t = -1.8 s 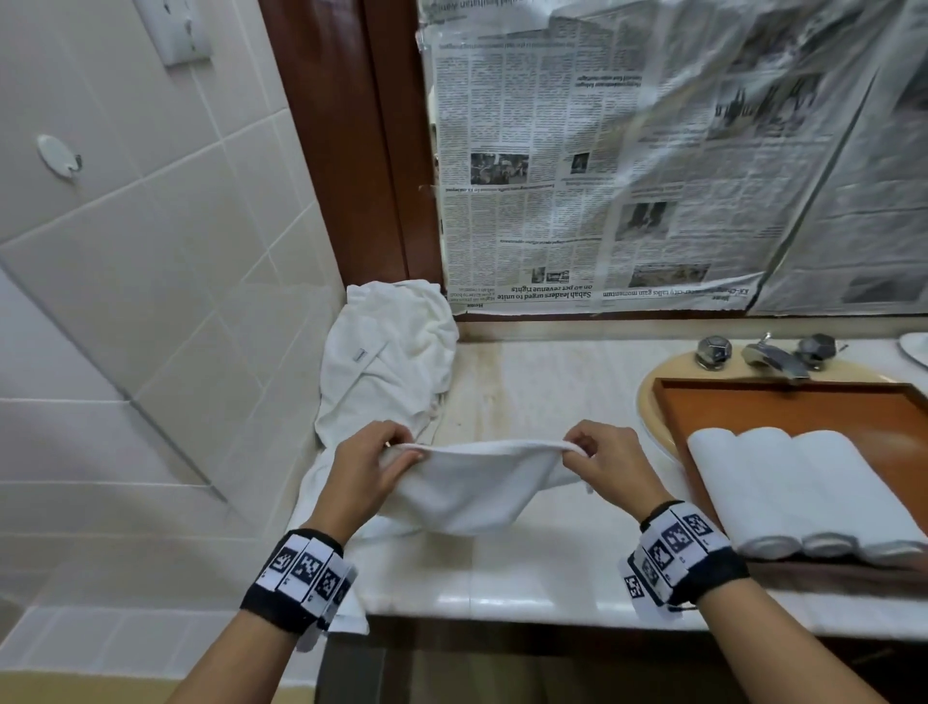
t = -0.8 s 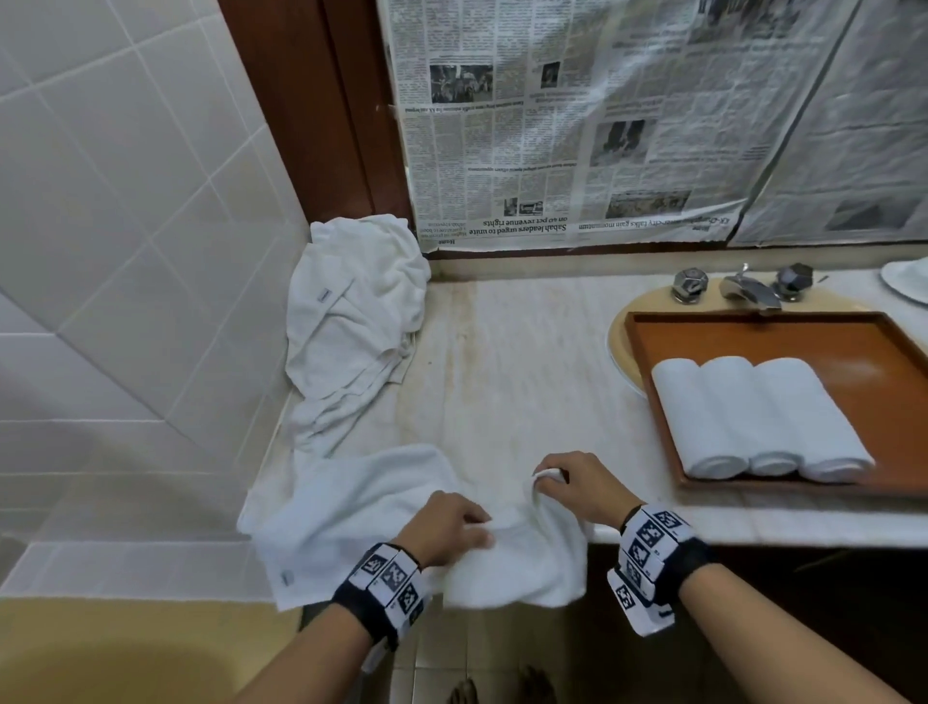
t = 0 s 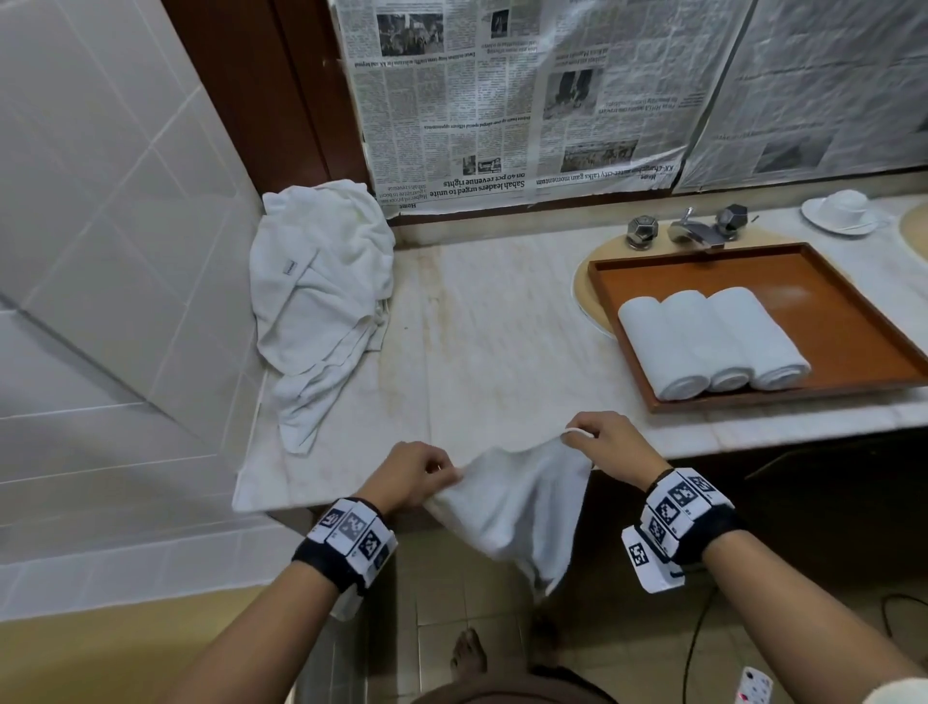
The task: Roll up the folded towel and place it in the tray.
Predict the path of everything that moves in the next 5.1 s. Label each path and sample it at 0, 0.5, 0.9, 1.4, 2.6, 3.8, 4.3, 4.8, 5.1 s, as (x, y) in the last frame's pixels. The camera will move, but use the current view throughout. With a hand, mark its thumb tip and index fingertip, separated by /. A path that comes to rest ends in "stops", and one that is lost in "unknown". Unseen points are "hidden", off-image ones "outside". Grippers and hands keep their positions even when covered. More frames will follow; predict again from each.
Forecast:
white hand towel: (519, 505) (503, 450) (498, 437) (492, 423) (496, 364) (505, 366) (505, 366) (508, 378) (507, 380)
left hand: (461, 472)/(452, 484) (421, 383)/(404, 384) (383, 337)/(374, 340) (370, 305)/(365, 306) (408, 258)/(414, 263) (469, 388)/(460, 363) (436, 416)/(428, 414) (444, 418)/(431, 429) (417, 448)/(413, 438)
right hand: (566, 435)/(569, 447) (614, 345)/(619, 357) (606, 321)/(609, 329) (590, 285)/(593, 292) (547, 240)/(548, 244) (485, 384)/(487, 371) (487, 392)/(491, 370) (459, 427)/(457, 404) (451, 433)/(457, 401)

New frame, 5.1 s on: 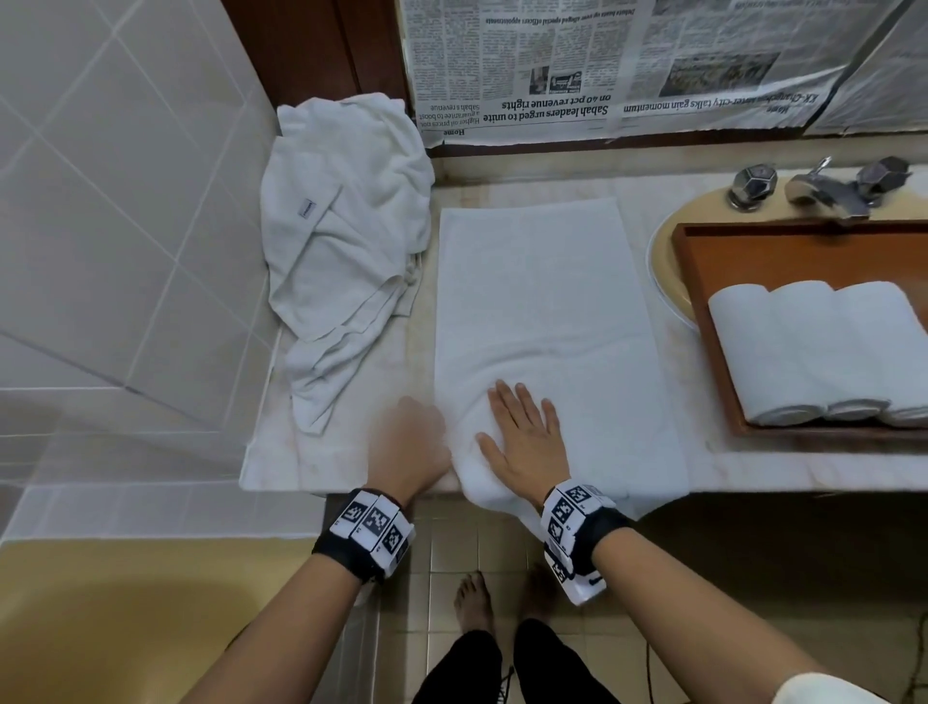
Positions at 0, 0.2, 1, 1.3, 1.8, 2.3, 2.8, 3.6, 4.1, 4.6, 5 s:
white hand towel: (554, 363) (553, 365) (551, 369) (551, 367) (550, 367) (535, 365) (535, 365) (535, 365) (535, 365) (542, 365) (546, 366)
left hand: (443, 445)/(439, 431) (461, 450)/(442, 455) (452, 489)/(445, 455) (428, 489)/(428, 457) (426, 489)/(427, 460) (452, 437)/(451, 405) (480, 376)/(464, 346) (523, 270)/(513, 255) (492, 236)/(475, 220) (618, 237)/(631, 239) (614, 238)/(621, 240)
right hand: (484, 434)/(493, 390) (480, 438)/(493, 390) (473, 445)/(480, 402) (471, 452)/(480, 406) (470, 452)/(479, 406) (483, 436)/(491, 399) (582, 349)/(589, 321) (543, 288)/(546, 277) (616, 269)/(633, 255) (627, 309)/(636, 303) (640, 293)/(640, 298)

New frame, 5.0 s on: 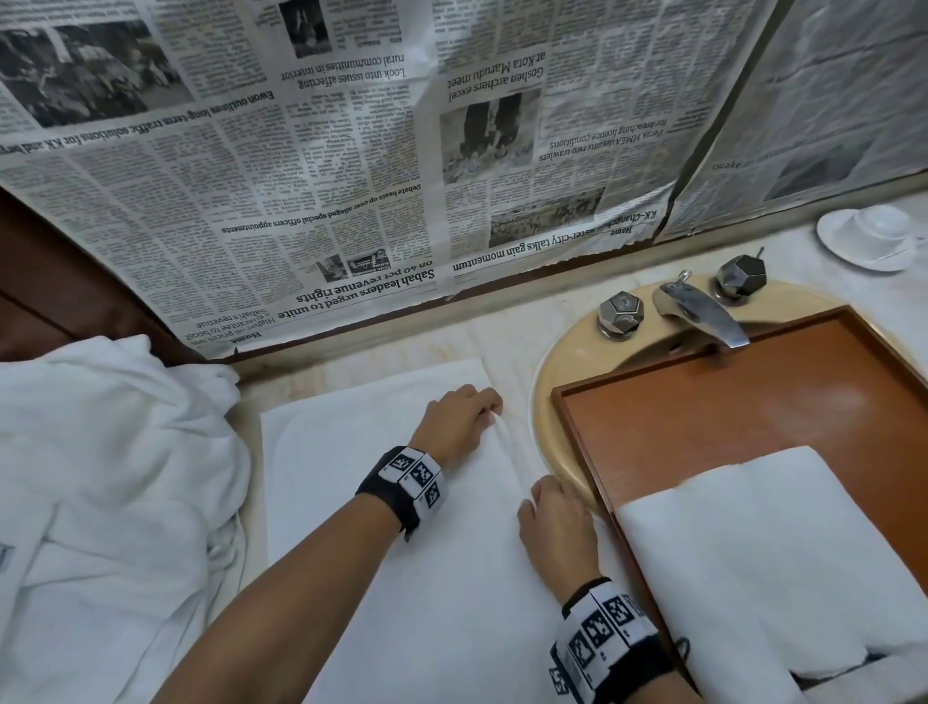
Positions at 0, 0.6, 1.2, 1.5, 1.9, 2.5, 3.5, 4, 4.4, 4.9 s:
white hand towel: (450, 588) (472, 578) (378, 617) (383, 634) (381, 639) (400, 581) (450, 556) (459, 571) (459, 571) (455, 565)
left hand: (486, 414)/(495, 412) (508, 404)/(517, 398) (303, 461)/(310, 456) (290, 477)/(301, 469) (267, 485)/(278, 473) (270, 474)/(261, 469) (372, 445)/(350, 414) (388, 542)/(368, 497) (378, 505)/(358, 469) (374, 547)/(388, 544)
right hand: (532, 497)/(534, 498) (545, 499)/(552, 510) (337, 553)/(341, 547) (311, 567)/(314, 565) (289, 580)/(297, 567) (405, 491)/(403, 465) (446, 453)/(448, 406) (446, 523)/(449, 464) (442, 537)/(445, 486) (431, 611)/(439, 619)

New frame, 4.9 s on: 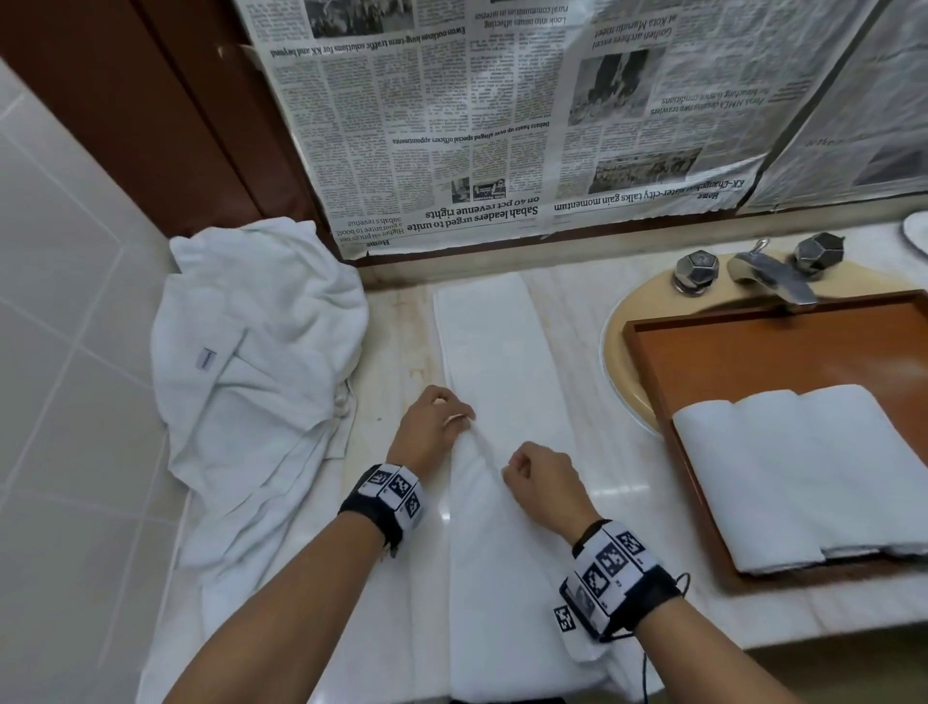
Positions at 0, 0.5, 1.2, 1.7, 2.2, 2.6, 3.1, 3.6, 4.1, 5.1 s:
white hand towel: (505, 486) (506, 472) (497, 484) (497, 484) (497, 484) (497, 484) (497, 484) (518, 469) (509, 467) (502, 468)
left hand: (462, 419)/(473, 419) (431, 431)/(444, 429) (454, 415)/(453, 384) (453, 383)/(445, 351) (452, 353)/(447, 325) (431, 355)/(420, 330) (464, 450)/(449, 415) (466, 406)/(463, 380) (465, 449)/(475, 446) (454, 483)/(449, 448)
right hand: (508, 466)/(513, 474) (439, 520)/(442, 506) (464, 438)/(469, 415) (491, 384)/(489, 357) (491, 349)/(489, 323) (523, 341)/(531, 315) (537, 458)/(541, 430) (546, 401)/(549, 375) (514, 492)/(521, 497) (483, 508)/(478, 501)

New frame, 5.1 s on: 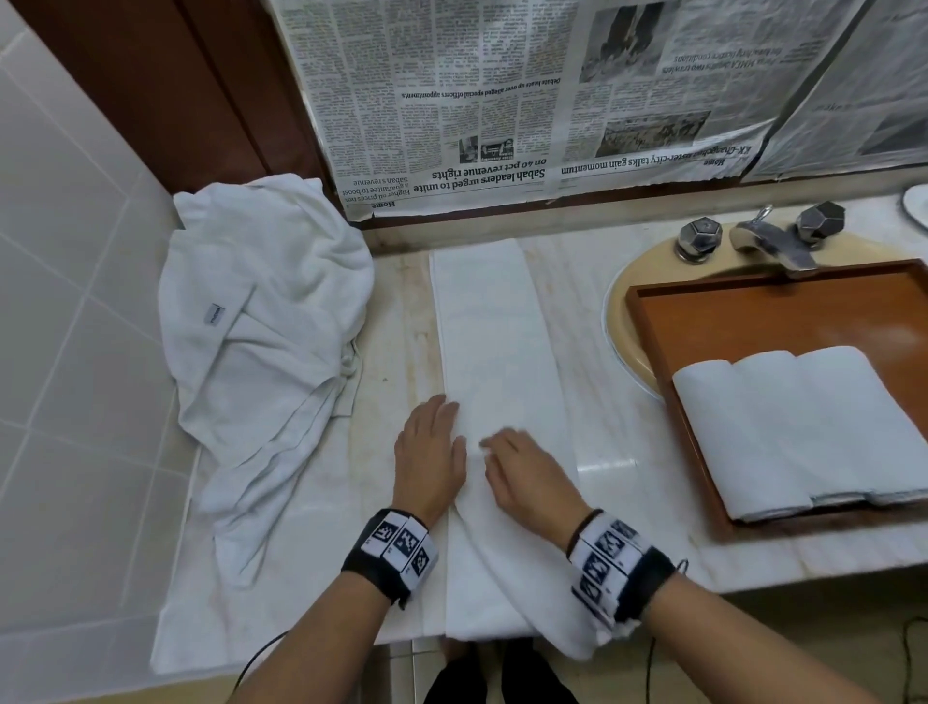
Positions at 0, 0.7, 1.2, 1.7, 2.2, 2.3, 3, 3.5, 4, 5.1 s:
white hand towel: (505, 428) (511, 435) (521, 429) (524, 434) (513, 456) (512, 464) (511, 460) (515, 441) stops
left hand: (459, 439)/(454, 406) (479, 455)/(472, 415) (483, 381)/(468, 348) (473, 445)/(477, 439) (459, 467)/(467, 461) (455, 477)/(463, 464) (474, 517)/(460, 503) (485, 487)/(474, 450) (471, 517)/(462, 472) (501, 520)/(490, 475)
right hand: (489, 459)/(483, 455) (542, 463)/(540, 421) (536, 378)/(539, 344) (551, 471)/(551, 457) (512, 525)/(521, 524) (490, 548)/(498, 543) (537, 511)/(531, 496) (522, 502)/(522, 454) (565, 501)/(560, 455) (528, 515)/(529, 471)

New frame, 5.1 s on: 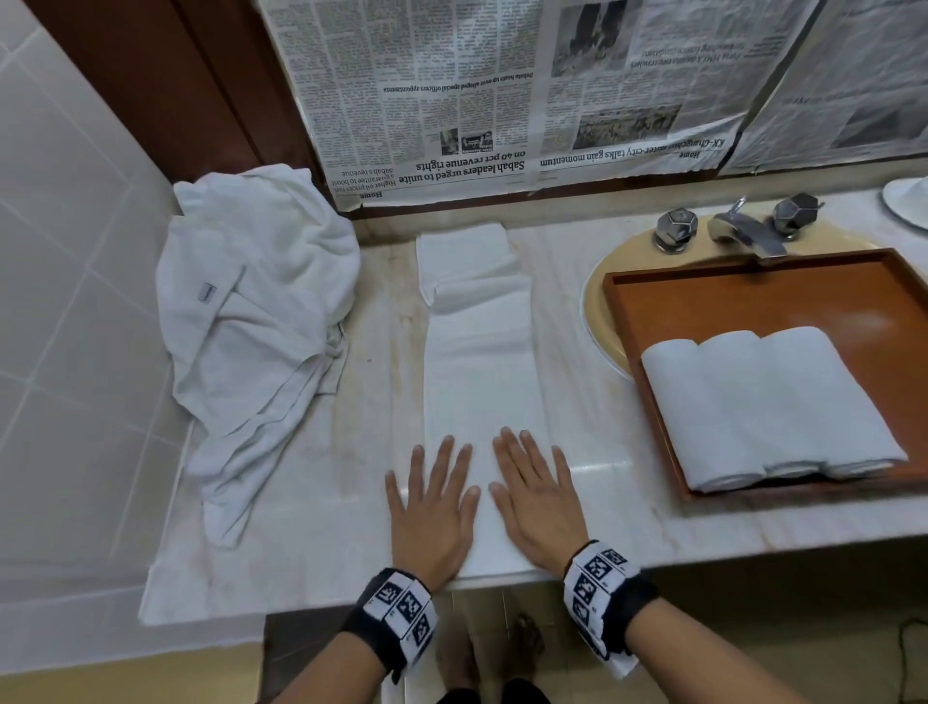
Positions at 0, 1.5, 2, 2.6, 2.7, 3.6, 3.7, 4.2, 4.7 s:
white hand towel: (483, 399) (488, 429) (492, 422) (493, 409) (493, 408) (491, 413) (492, 413) (493, 411) (491, 404)
left hand: (471, 488)/(463, 447) (457, 554)/(457, 546) (480, 552)/(478, 542) (462, 527)/(459, 511) (463, 519)/(452, 510) (452, 515)/(450, 501) (454, 515)/(455, 495) (484, 538)/(468, 508) (462, 498)/(452, 485)
right hand: (499, 485)/(502, 446) (549, 550)/(541, 533) (551, 589)/(548, 552) (549, 508)/(547, 500) (552, 505)/(551, 496) (559, 503)/(568, 494) (557, 507)/(558, 501) (549, 526)/(550, 510) (543, 509)/(551, 492)

